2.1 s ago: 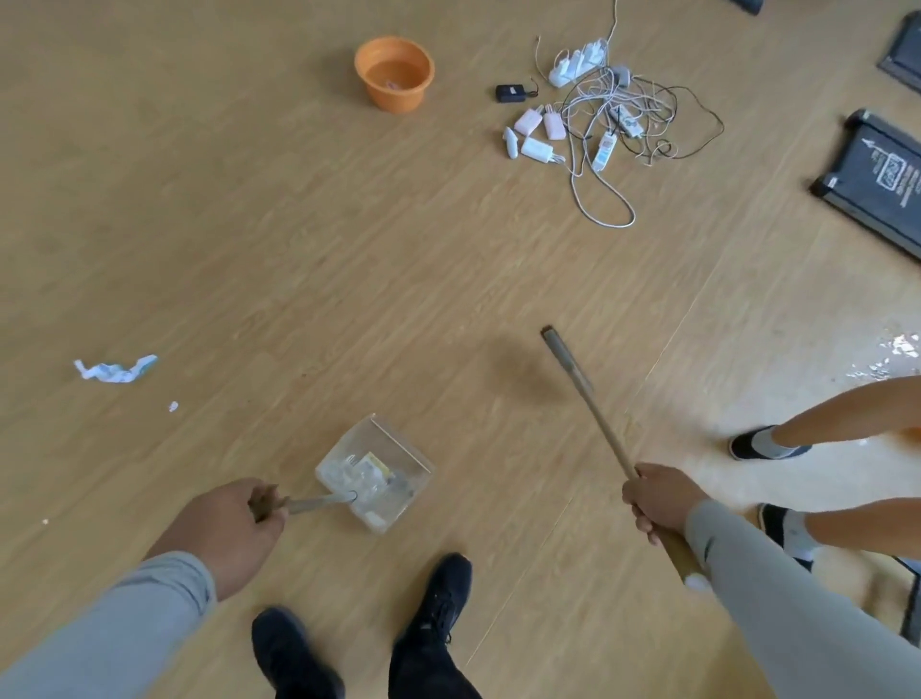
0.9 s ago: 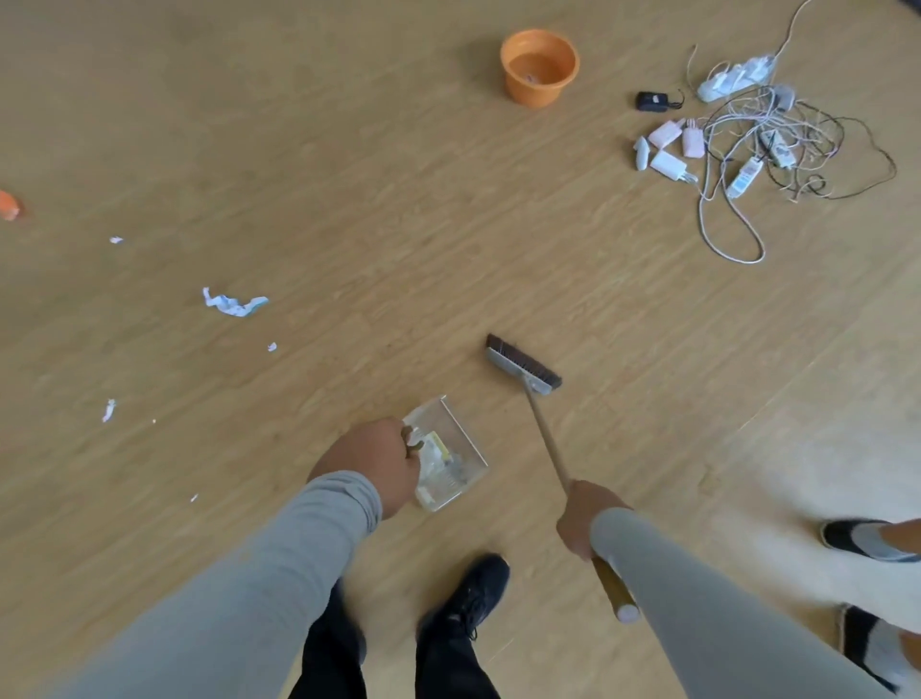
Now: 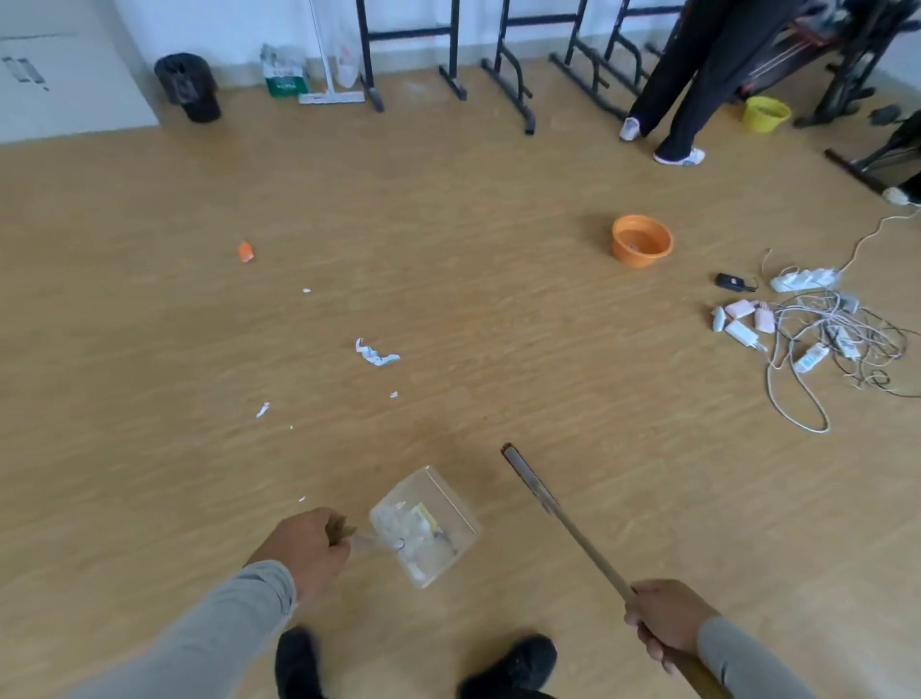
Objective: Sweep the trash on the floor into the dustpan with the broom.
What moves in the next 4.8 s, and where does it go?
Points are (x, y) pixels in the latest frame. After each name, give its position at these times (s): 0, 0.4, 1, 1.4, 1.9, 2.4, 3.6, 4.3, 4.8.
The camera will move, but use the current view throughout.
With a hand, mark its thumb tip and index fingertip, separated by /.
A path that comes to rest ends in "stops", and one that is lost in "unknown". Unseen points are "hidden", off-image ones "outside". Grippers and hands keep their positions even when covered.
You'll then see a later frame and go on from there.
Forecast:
wooden-handled broom: (580, 536) (523, 530) (534, 409) (422, 463) (287, 474) (274, 494) (263, 540) (310, 465) (380, 352)
clear long-handled dustpan: (423, 526) (293, 516) (364, 434) (306, 449) (87, 545) (65, 561) (141, 532) (112, 510) (228, 382)
left hand: (347, 540)/(348, 531) (219, 528)/(222, 519) (240, 489)/(228, 491) (155, 516)/(145, 515) outside outside (108, 532)/(116, 533) (52, 514)/(59, 508) (184, 384)/(184, 385)
right hand: (644, 629)/(636, 640) (554, 599)/(549, 615) (535, 441)/(532, 444) (430, 520)/(431, 523) (323, 526)/(321, 528) (353, 516)/(342, 507) (273, 600)/(280, 601) (324, 527)/(339, 517) (403, 387)/(411, 380)

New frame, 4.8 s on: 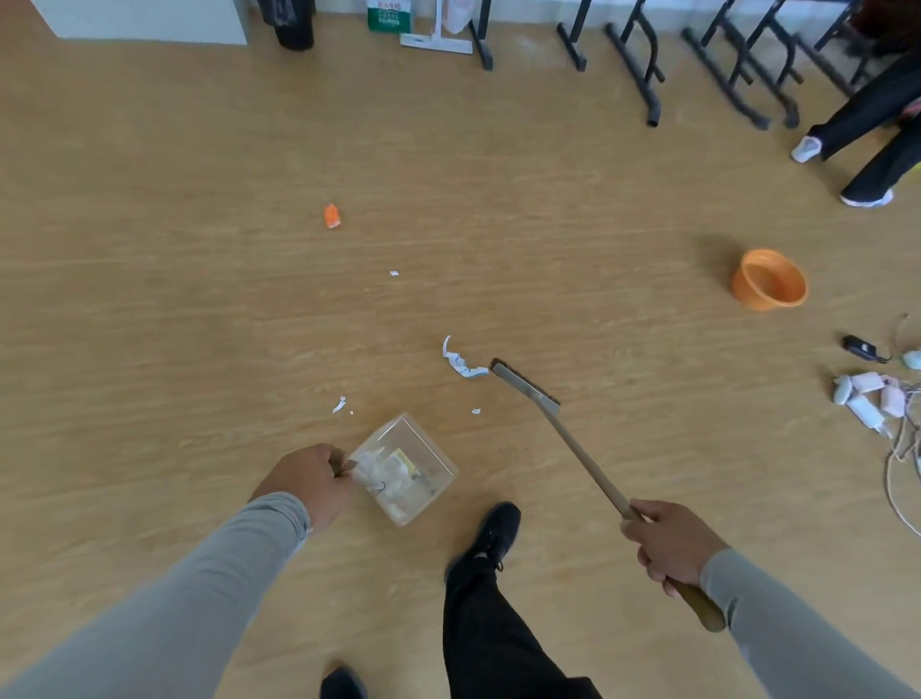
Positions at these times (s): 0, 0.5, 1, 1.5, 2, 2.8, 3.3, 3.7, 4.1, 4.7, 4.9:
wooden-handled broom: (584, 458) (555, 362) (572, 397) (578, 404) (530, 368) (543, 405) (545, 375) (431, 371) (349, 364) (311, 344) (301, 358)
clear long-handled dustpan: (400, 470) (462, 369) (452, 365) (447, 371) (451, 366) (461, 363) (423, 368) (278, 380) (184, 395) (198, 381) (196, 380)
long crumpled white paper strip: (460, 365) (486, 317) (450, 333) (454, 329) (472, 333) (482, 373) hidden hidden hidden hidden hidden
left hand: (351, 467)/(348, 466) (427, 374)/(428, 376) (419, 364)/(417, 367) (419, 368)/(414, 370) (420, 368)/(419, 369) (427, 363)/(426, 366) (385, 385)/(383, 389) (202, 401)/(204, 399) (111, 412)/(120, 411) (131, 394)/(135, 395) (131, 391)/(133, 391)
right hand: (630, 529)/(624, 506) (593, 398)/(584, 402) (638, 443)/(621, 425) (646, 440)/(628, 423) (575, 416)/(565, 414) (597, 439)/(584, 435) (589, 437)/(585, 428) (458, 416)/(466, 411) (375, 402)/(386, 395) (327, 396)/(326, 395) (326, 427)/(322, 423)

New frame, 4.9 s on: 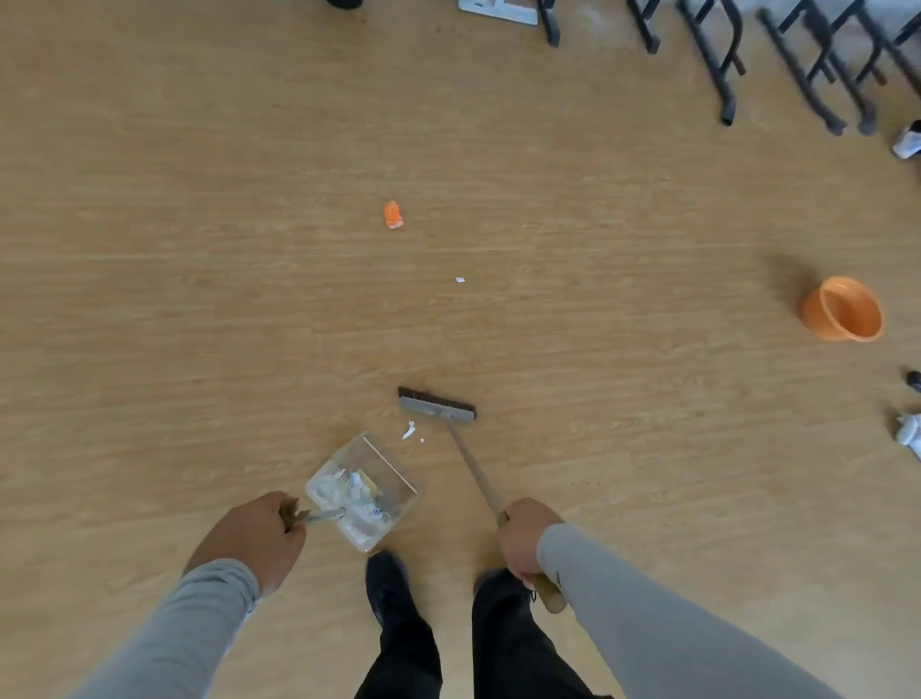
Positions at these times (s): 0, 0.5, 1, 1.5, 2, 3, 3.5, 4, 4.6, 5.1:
wooden-handled broom: (473, 464) (496, 469) (449, 529) (469, 505) (504, 524) (621, 461) (736, 373) (667, 271) (576, 168) (538, 169)
clear long-handled dustpan: (361, 491) (338, 503) (338, 510) (342, 510) (336, 522) (431, 426) (547, 351) (513, 247) (440, 189) (440, 184)
left hand: (299, 514)/(295, 507) (294, 517)/(293, 519) (299, 516)/(293, 519) (299, 518)/(294, 519) (290, 536)/(289, 533) (349, 425)/(345, 430) (460, 333)/(460, 336) (438, 226)/(436, 232) (402, 181)/(395, 184) (407, 183)/(404, 190)
right hand: (520, 560)/(512, 552) (565, 539)/(554, 522) (505, 606)/(505, 614) (523, 590)/(520, 594) (575, 589)/(561, 586) (684, 539)/(671, 540) (787, 430)/(775, 433) (710, 309)/(703, 319) (615, 202)/(611, 210) (568, 195)/(563, 205)

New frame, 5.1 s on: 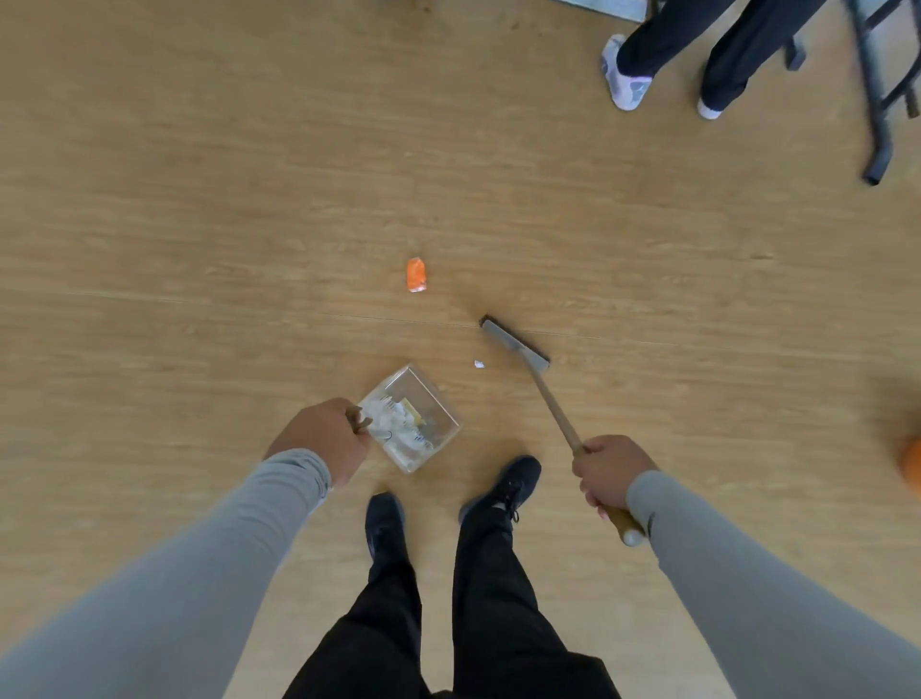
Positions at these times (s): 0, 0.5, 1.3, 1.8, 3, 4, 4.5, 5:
wooden-handled broom: (553, 404) (542, 417) (574, 438) (606, 327) (416, 202) (417, 263) (498, 264) (617, 381)
clear long-handled dustpan: (409, 419) (397, 414) (396, 431) (413, 348) (310, 228) (310, 243) (326, 246) (448, 259)
small orange wrapper: (416, 274) (416, 274) (416, 274) (416, 274) (416, 274) (323, 252) (339, 261) (457, 281)
left hand: (360, 422)/(357, 428) (362, 423)/(360, 421) (345, 434)/(344, 433) (321, 346)/(310, 346) (278, 228)/(277, 236) (270, 231)/(270, 235) (280, 222)/(276, 230) (393, 237)/(391, 235)
right hand: (583, 467)/(574, 472) (605, 498)/(595, 468) (643, 519)/(627, 484) (661, 385)/(650, 375) (442, 238)/(441, 247) (480, 295)/(475, 287) (538, 318)/(536, 320) (630, 434)/(617, 450)

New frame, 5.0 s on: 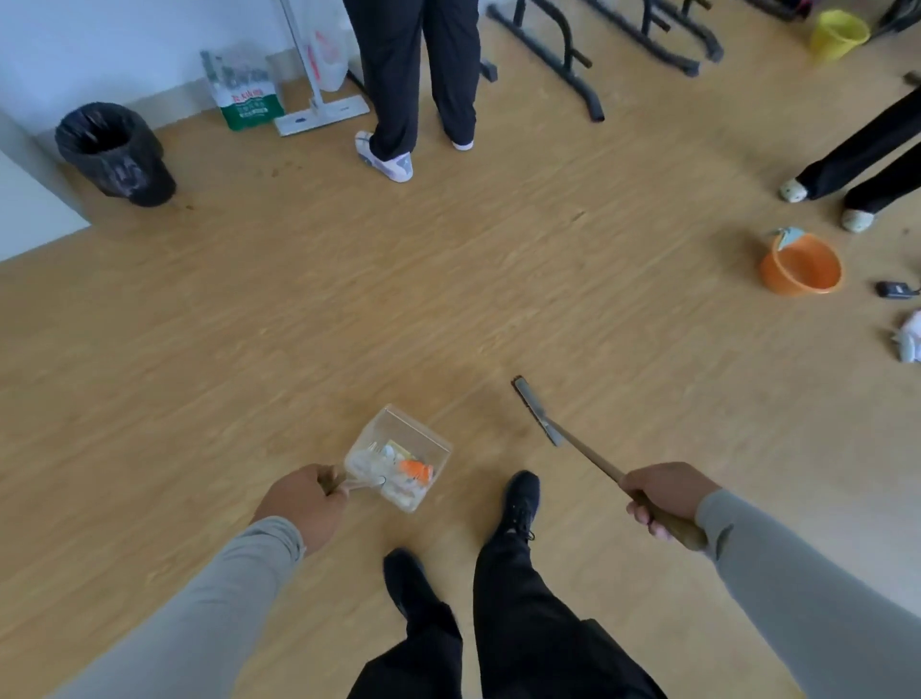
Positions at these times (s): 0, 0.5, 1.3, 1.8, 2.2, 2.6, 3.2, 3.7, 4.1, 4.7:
wooden-handled broom: (587, 451) (610, 423) (617, 424) (671, 354) (583, 334) (621, 279) (588, 302) (597, 294) (582, 286) (606, 333)
clear long-handled dustpan: (396, 458) (451, 436) (439, 428) (487, 339) (498, 307) (492, 305) (503, 299) (503, 297) (497, 298) (475, 313)
small orange wrapper: (416, 470) (436, 481) (441, 464) (462, 421) (466, 413) (467, 414) (465, 406) stops
left hand: (341, 483)/(336, 478) (402, 453)/(400, 453) (400, 439)/(394, 431) (453, 347)/(449, 351) (462, 311)/(460, 314) (455, 314)/(452, 319) (453, 308)/(447, 307) (453, 302)/(448, 306) (453, 304)/(452, 305) (445, 324)/(440, 329)
right hand: (627, 488)/(629, 506) (632, 469)/(633, 478) (661, 477)/(652, 480) (694, 378)/(688, 386) (625, 380)/(619, 388) (672, 304)/(663, 310) (628, 349)/(616, 351) (649, 315)/(632, 310) (621, 334)/(608, 332) (681, 373)/(658, 352)

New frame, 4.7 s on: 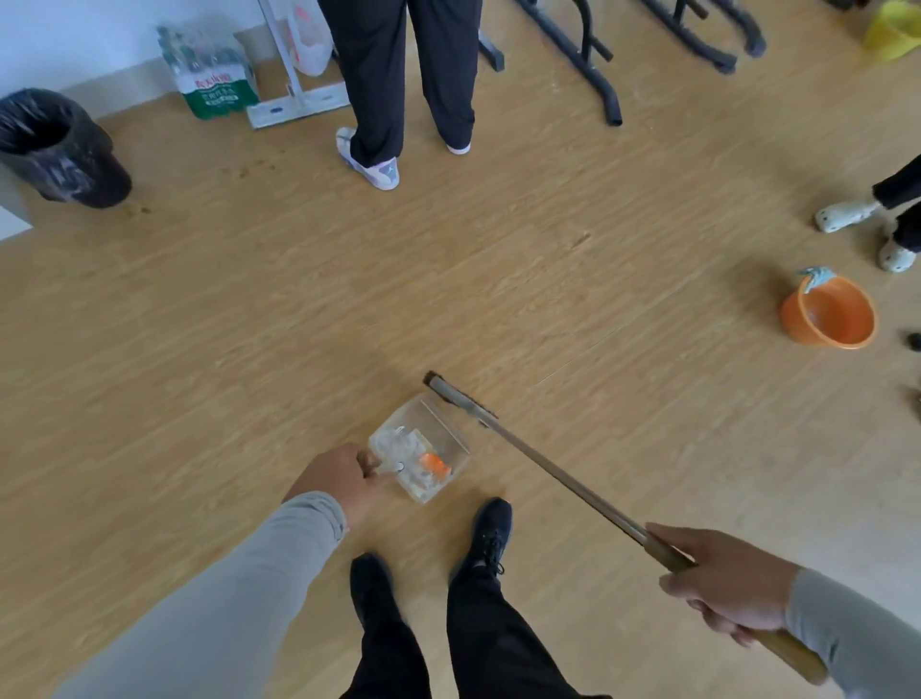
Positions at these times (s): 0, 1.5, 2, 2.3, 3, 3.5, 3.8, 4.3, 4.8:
wooden-handled broom: (583, 491) (502, 492) (557, 516) (612, 447) (691, 305) (784, 207) (799, 124) (853, 47) outside
clear long-handled dustpan: (419, 448) (368, 475) (358, 501) (391, 462) (526, 267) (629, 141) (658, 67) outside outside
small orange wrapper: (435, 464) (386, 490) (372, 515) (403, 478) (543, 284) (644, 155) (672, 81) (745, 2) outside
left hand: (376, 467)/(371, 470) (318, 501)/(320, 497) (315, 500)/(315, 494) (345, 454)/(341, 451) (464, 268)/(462, 268) (567, 131)/(560, 133) (605, 55)/(597, 60) outside outside
right hand: (673, 589)/(647, 526) (547, 595)/(532, 564) (607, 608)/(598, 560) (634, 535)/(625, 520) (710, 354)/(698, 359) (800, 254)/(789, 257) (819, 164)/(808, 167) (874, 79)/(863, 83) outside

